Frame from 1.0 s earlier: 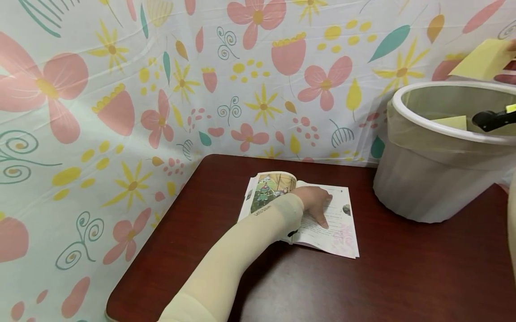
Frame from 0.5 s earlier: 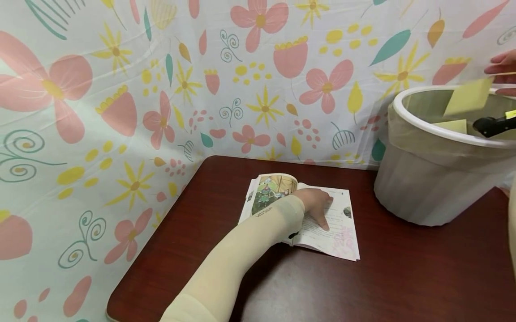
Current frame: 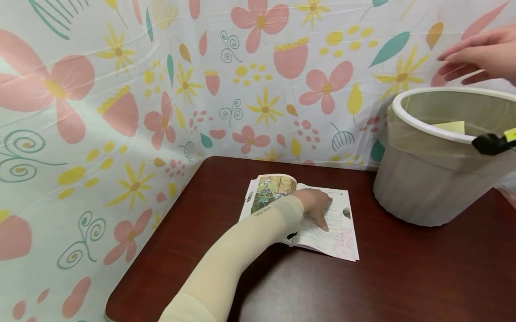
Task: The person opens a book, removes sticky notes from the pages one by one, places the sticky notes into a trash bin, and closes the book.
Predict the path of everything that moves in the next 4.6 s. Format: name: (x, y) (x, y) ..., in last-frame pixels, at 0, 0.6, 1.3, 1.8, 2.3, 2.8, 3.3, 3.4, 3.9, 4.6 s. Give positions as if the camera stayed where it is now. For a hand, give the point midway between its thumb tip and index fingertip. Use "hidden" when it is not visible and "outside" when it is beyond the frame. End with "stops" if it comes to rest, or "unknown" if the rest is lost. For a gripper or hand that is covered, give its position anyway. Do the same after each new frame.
illustrated paperback book: (300, 216) (300, 216) (300, 216) (302, 215) (304, 214) (315, 210) (316, 208) (316, 207) (302, 208) (285, 206)
left hand: (339, 214) (336, 214) (335, 209) (338, 209) (336, 202) (343, 195) (343, 191) (341, 190) (329, 178) (281, 168)
right hand: (450, 61) (370, 174) (365, 190) (367, 190) (368, 189) (376, 187) (374, 178) (372, 176) (341, 162) (289, 188)

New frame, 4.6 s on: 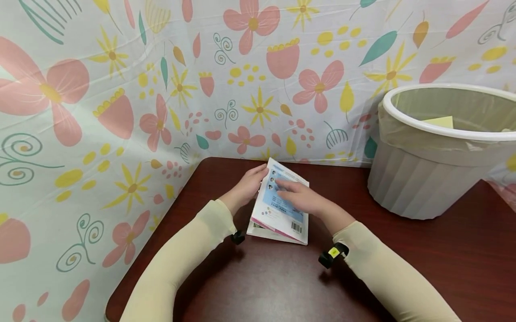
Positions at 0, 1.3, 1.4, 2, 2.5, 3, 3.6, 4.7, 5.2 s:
illustrated paperback book: (281, 204) (280, 209) (280, 209) (284, 208) (285, 206) (284, 208) (285, 206) (340, 198) (312, 212)
left hand: (276, 167) (282, 195) (284, 197) (286, 196) (287, 197) (287, 198) (288, 197) (337, 199) (268, 172)
right hand: (284, 186) (302, 210) (308, 208) (315, 197) (319, 193) (313, 197) (312, 193) (339, 167) (294, 181)

